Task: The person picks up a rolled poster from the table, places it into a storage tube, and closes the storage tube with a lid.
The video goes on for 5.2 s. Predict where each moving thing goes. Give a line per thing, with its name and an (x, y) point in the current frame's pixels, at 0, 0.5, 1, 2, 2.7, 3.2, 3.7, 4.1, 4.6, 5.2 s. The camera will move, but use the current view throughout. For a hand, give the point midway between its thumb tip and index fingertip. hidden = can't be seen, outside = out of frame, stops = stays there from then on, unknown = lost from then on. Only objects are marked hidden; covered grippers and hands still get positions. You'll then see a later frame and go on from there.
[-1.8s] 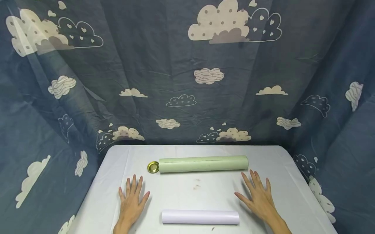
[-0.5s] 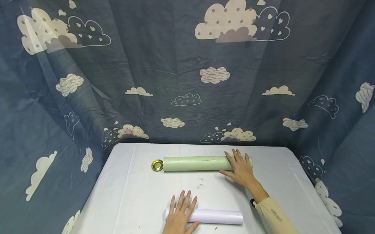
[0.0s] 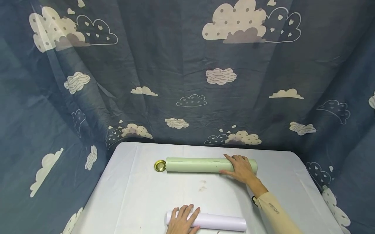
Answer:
light green storage tube: (212, 165) (213, 166) (224, 167) (245, 178) (233, 183) (225, 185) (224, 185) (227, 184) (227, 184) (224, 183)
white rolled poster: (206, 221) (207, 221) (190, 208) (154, 172) (164, 177) (160, 179) (160, 180) (153, 177) (153, 177) (156, 177)
left hand: (205, 215) (206, 216) (189, 205) (154, 172) (166, 175) (172, 177) (167, 176) (146, 171) (147, 171) (156, 172)
right hand: (227, 162) (228, 166) (240, 169) (261, 180) (251, 183) (245, 184) (244, 184) (246, 183) (247, 184) (244, 183)

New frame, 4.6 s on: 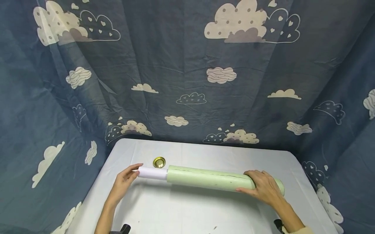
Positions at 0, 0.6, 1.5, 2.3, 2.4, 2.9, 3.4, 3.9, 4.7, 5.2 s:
round gold lid: (159, 162) (159, 162) (159, 162) (159, 162) (159, 162) (160, 160) (158, 155) (160, 159) (163, 164) (164, 167)
left hand: (147, 167) (155, 168) (161, 174) (163, 165) (165, 164) (168, 160) (163, 154) (165, 157) (169, 160) (170, 163)

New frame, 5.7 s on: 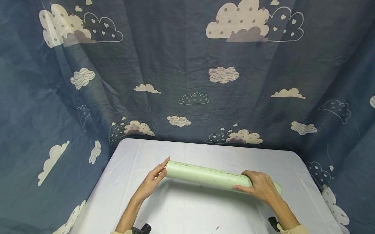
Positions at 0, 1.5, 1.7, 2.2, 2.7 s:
light green storage tube: (223, 180) (218, 182) (218, 183) (210, 179) (203, 175)
left hand: (174, 163) (175, 172) (181, 174) (171, 174) (170, 174)

